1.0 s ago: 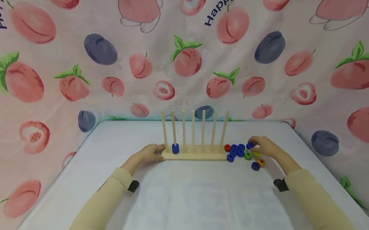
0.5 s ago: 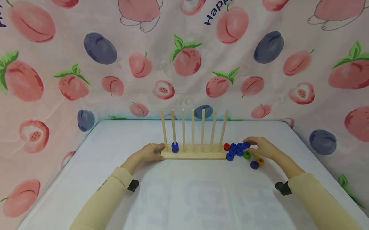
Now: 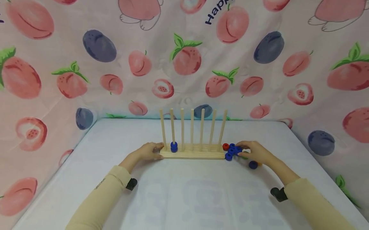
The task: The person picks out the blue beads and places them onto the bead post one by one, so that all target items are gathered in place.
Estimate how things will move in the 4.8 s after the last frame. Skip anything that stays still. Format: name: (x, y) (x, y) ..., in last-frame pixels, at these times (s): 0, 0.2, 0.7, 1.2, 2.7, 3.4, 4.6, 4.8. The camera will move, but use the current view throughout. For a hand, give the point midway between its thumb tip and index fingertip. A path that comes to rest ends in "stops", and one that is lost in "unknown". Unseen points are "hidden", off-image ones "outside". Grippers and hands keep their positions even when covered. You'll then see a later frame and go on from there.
blue bead: (239, 149) (235, 151) (225, 153) (215, 152) (187, 142) (178, 133) (172, 117) (172, 114)
right hand: (238, 150) (234, 151) (225, 153) (215, 153) (186, 143) (177, 134) (172, 116) (172, 113)

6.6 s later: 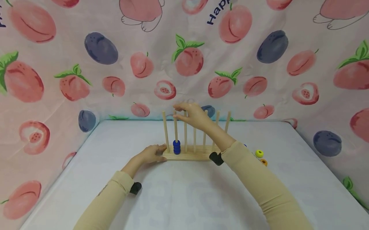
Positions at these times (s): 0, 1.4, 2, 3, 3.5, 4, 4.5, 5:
right hand: (174, 112) (175, 110) (184, 115) (212, 143) (224, 153) (230, 156) (233, 155) (233, 158)

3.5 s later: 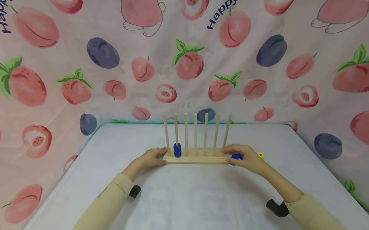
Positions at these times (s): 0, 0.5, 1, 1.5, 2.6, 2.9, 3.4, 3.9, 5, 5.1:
blue bead: (233, 160) (233, 160) (233, 161) (233, 161) (234, 164) (234, 164) (233, 166) (228, 164) (213, 159) (211, 159)
right hand: (225, 156) (230, 159) (234, 158) (233, 160) (234, 165) (234, 165) (232, 166) (227, 165) (213, 160) (211, 160)

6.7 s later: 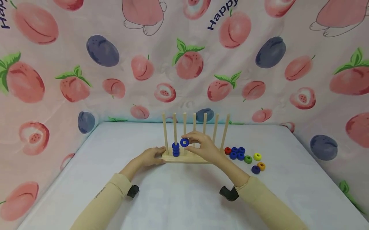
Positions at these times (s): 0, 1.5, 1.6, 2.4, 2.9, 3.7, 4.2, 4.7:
blue bead: (184, 142) (176, 117) (176, 117) (174, 108) (175, 109) (176, 141) stops
right hand: (184, 142) (177, 118) (177, 117) (175, 110) (175, 109) (175, 112) (175, 112) (179, 110)

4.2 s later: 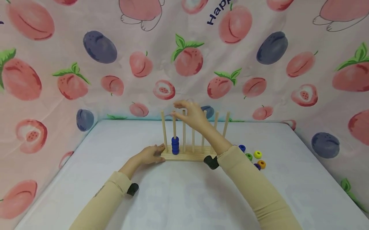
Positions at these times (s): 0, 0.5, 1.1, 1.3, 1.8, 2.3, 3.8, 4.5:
right hand: (173, 110) (178, 108) (179, 109) (184, 109) (202, 121) (220, 134) (242, 147) (244, 154)

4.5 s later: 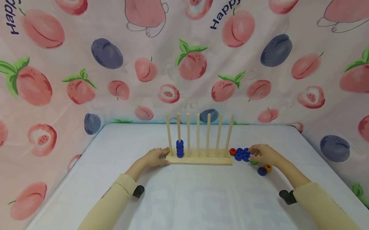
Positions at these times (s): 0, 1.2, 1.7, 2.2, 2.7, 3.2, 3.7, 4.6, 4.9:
blue bead: (246, 157) (246, 155) (239, 162) (232, 162) (220, 162) (203, 153) (189, 145) (179, 134) (178, 127)
right hand: (249, 157) (245, 156) (239, 164) (233, 162) (221, 162) (204, 154) (191, 145) (181, 135) (180, 128)

